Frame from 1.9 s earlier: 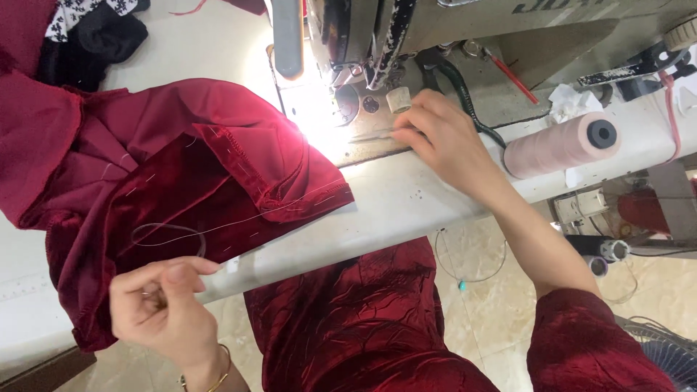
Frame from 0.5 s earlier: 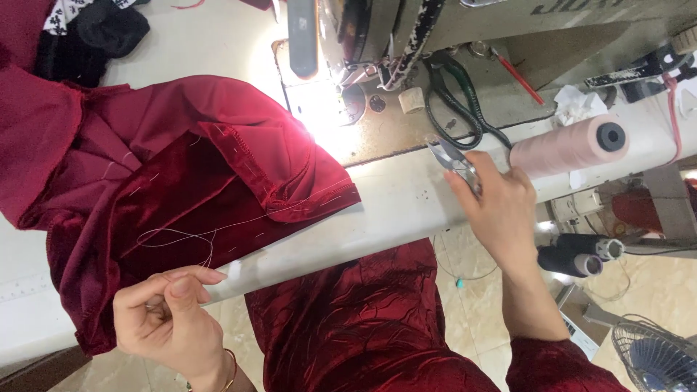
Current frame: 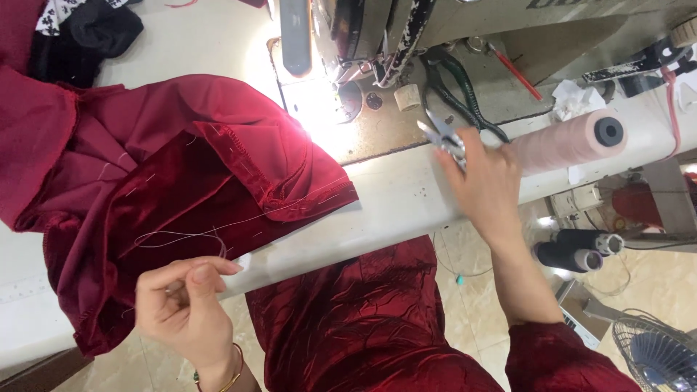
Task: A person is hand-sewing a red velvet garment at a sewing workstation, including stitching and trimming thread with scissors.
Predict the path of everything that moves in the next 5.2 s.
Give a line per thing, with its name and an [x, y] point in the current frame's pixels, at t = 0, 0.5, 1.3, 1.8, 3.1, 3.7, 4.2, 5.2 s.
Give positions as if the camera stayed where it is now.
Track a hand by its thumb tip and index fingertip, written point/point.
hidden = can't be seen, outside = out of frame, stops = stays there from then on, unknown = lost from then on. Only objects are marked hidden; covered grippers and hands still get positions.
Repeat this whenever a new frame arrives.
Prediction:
sewing needle with thread: [223, 256] [248, 228] [337, 223] [340, 210] [318, 216] [318, 219] [317, 219] [327, 245]
left hand: [199, 264]/[194, 271] [252, 236]/[236, 232] [328, 229]/[328, 224] [344, 226]/[341, 221] [310, 219]/[310, 217] [309, 219]/[309, 217] [315, 217]/[312, 217] [330, 249]/[326, 247]
right hand: [440, 149]/[457, 143] [383, 173]/[388, 179] [346, 224]/[338, 222] [343, 194]/[336, 196] [326, 208]/[335, 208] [324, 214]/[341, 213] [321, 227]/[342, 229] [359, 218]/[352, 191]

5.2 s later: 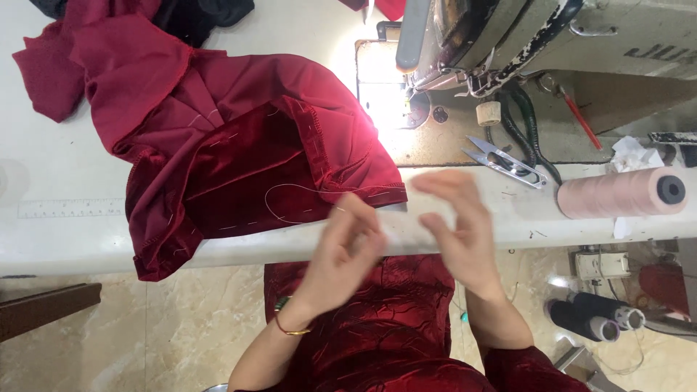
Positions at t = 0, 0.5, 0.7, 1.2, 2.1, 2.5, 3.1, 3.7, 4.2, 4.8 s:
red velvet garment: [229, 144] [229, 144] [229, 144] [239, 139] [234, 124] [220, 129] [214, 124] [222, 150] [232, 155] [232, 156]
sewing needle with thread: [381, 229] [397, 209] [391, 216] [431, 175] hidden hidden hidden hidden hidden hidden
left hand: [384, 233]/[378, 231] [397, 242]/[391, 244] [401, 246]/[395, 249] [245, 27]/[262, 14] [268, 196]/[257, 159] [326, 97]/[341, 113] [348, 113]/[344, 120] [405, 319]/[362, 325] [381, 162]/[380, 147] [388, 197]/[382, 175]
right hand: [417, 210]/[415, 185] [437, 189]/[426, 193] [394, 214]/[389, 215] [440, 173]/[438, 178] [523, 171]/[525, 168] [568, 203]/[567, 198] [392, 154]/[390, 117] [495, 324]/[494, 323] [404, 146]/[400, 166] [406, 164]/[401, 170]

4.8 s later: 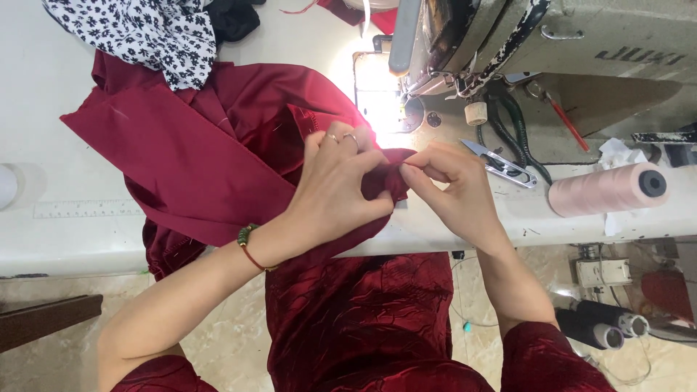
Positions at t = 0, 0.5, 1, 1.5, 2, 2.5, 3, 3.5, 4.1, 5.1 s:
left hand: [385, 198]/[379, 177] [389, 203]/[392, 194] [373, 182]/[382, 167] [363, 181]/[383, 192] [364, 192]/[370, 208] [354, 183]/[363, 179] [386, 188]/[404, 155] [374, 197]/[370, 187] [369, 196]/[365, 184] [369, 182]/[369, 182]
right hand: [401, 166]/[396, 172] [399, 175]/[397, 185] [394, 180]/[387, 171] [389, 197]/[383, 180] [386, 192]/[375, 185] [394, 225]/[399, 219] [390, 194]/[385, 185] [386, 177]/[383, 167] [379, 185]/[374, 173] [389, 171]/[377, 152]

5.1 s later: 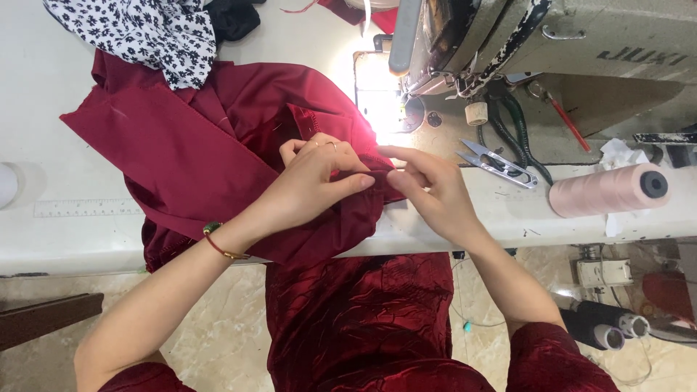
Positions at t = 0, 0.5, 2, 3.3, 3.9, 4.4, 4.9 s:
sewing needle with thread: hidden hidden [376, 188] [375, 191] [386, 194] [395, 200] [397, 196]
left hand: [370, 183]/[370, 182] [368, 193]/[365, 184] [357, 189]/[355, 185] [358, 200]/[361, 194] [363, 197]/[363, 193] [376, 192]/[376, 199] [378, 186]/[374, 182]
right hand: [390, 172]/[379, 152] [385, 180]/[374, 179] [393, 189]/[383, 183] [386, 192]/[370, 182] [393, 192]/[377, 192] [400, 210]/[385, 201] [413, 195]/[396, 196]

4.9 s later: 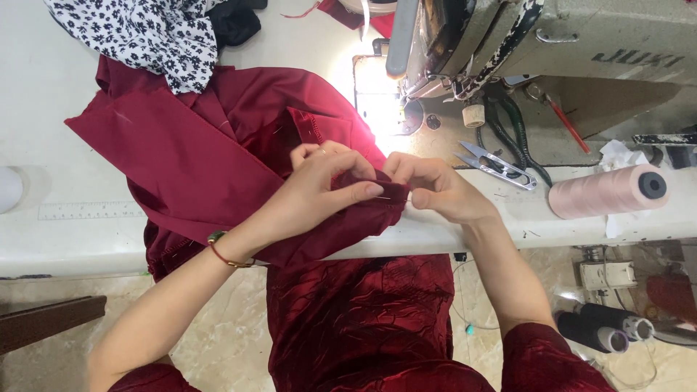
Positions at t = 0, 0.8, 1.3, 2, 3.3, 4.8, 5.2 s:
sewing needle with thread: [396, 198] [389, 192] [406, 205] [390, 193] [386, 191] [381, 192] [398, 190]
left hand: [378, 188]/[374, 185] [364, 192]/[366, 178] [326, 154]/[332, 161] [363, 193]/[368, 198] [352, 184]/[340, 197] [347, 192]/[333, 198] [358, 188]/[363, 174]
right hand: [412, 197]/[395, 198] [387, 187]/[382, 185] [401, 190]/[396, 205] [393, 187]/[388, 200] [394, 179]/[381, 188] [401, 198]/[400, 200] [414, 181]/[414, 195]

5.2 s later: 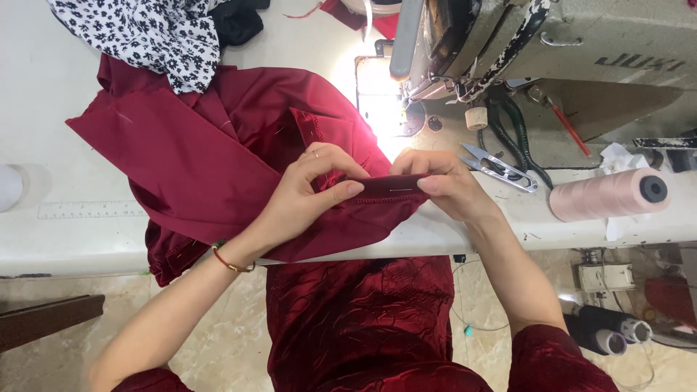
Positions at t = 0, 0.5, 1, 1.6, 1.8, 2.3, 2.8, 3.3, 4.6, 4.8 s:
sewing needle with thread: [401, 191] [401, 192] [404, 189] [398, 198] [394, 197] [388, 193] [397, 193] [394, 198] [511, 196] [649, 200]
left hand: [362, 188]/[367, 175] [351, 183]/[356, 192] [363, 192]/[368, 174] [352, 181]/[367, 201] [353, 176]/[367, 203] [368, 207]/[369, 199] [374, 209]/[374, 203] [388, 207]/[387, 209] [363, 185]/[361, 185] [344, 176]/[337, 181]
right hand: [418, 183]/[417, 196] [419, 184]/[422, 197] [422, 182]/[421, 196] [417, 190]/[419, 201] [408, 190]/[420, 202] [392, 191]/[407, 210] [392, 194]/[412, 208] [389, 200]/[400, 205] [562, 183]/[547, 179] outside/[670, 212]

